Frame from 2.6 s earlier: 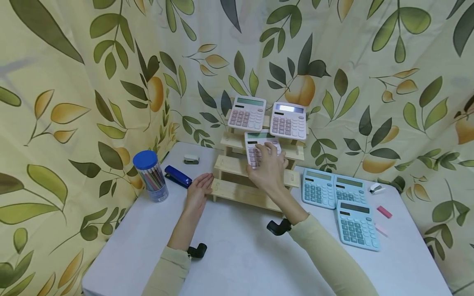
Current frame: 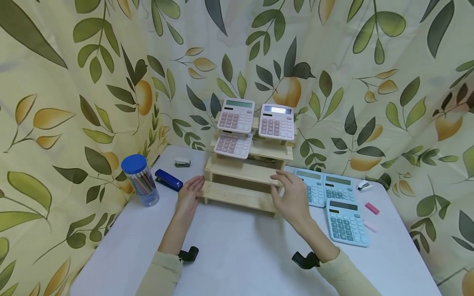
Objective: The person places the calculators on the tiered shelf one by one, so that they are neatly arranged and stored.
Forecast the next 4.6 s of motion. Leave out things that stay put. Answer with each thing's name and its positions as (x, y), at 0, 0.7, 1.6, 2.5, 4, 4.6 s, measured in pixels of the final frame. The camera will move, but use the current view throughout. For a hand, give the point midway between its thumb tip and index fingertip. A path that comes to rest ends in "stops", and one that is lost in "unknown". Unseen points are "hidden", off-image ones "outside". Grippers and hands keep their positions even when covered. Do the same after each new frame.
right hand: (280, 182) (320, 204) (346, 221) (347, 224) (345, 222) (344, 220)

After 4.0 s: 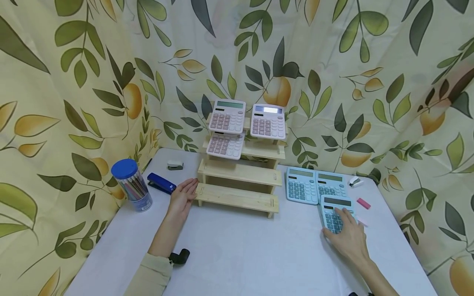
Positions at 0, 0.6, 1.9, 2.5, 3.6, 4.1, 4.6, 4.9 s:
light blue calculator: (339, 216) (340, 212) (331, 194) (321, 187) (306, 175) (298, 169) (285, 164) (278, 160)
right hand: (338, 219) (337, 216) (328, 201) (319, 192) (306, 180) (298, 176) (284, 171) (277, 168)

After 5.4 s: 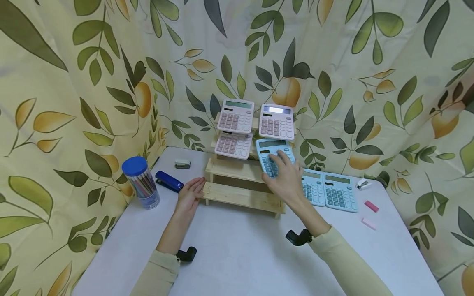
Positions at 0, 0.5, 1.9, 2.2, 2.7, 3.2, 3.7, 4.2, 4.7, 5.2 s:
light blue calculator: (276, 157) (272, 150) (268, 147) stops
right hand: (274, 164) (270, 155) (277, 154) (289, 161) (306, 173) (315, 186) (313, 189) (310, 189) stops

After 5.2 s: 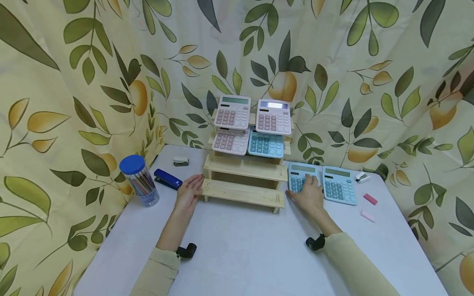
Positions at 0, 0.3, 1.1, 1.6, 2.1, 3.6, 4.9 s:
light blue calculator: (304, 181) (304, 181) (306, 182) (309, 180) (313, 179) (309, 182) (286, 181)
right hand: (306, 183) (305, 182) (307, 183) (310, 181) (313, 182) (309, 188) (288, 188)

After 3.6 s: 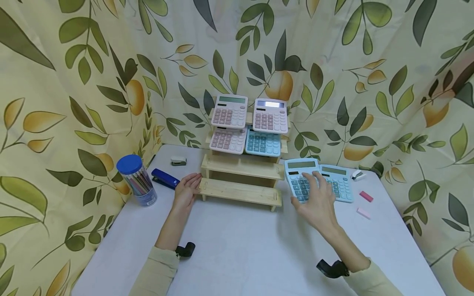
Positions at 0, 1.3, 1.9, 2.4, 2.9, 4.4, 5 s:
light blue calculator: (304, 179) (283, 179) (274, 176) (266, 176) (258, 175) (233, 165) (225, 165)
right hand: (306, 186) (285, 187) (276, 184) (268, 182) (259, 181) (230, 164) (227, 170)

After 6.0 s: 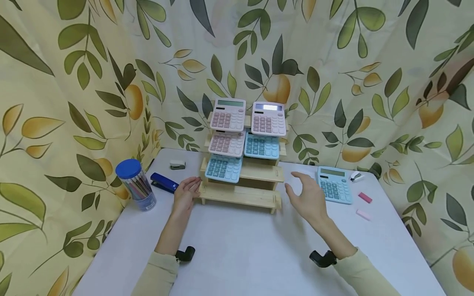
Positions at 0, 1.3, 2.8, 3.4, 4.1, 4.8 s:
right hand: (297, 179) (333, 185) (337, 188) (336, 187) (337, 187) (338, 183)

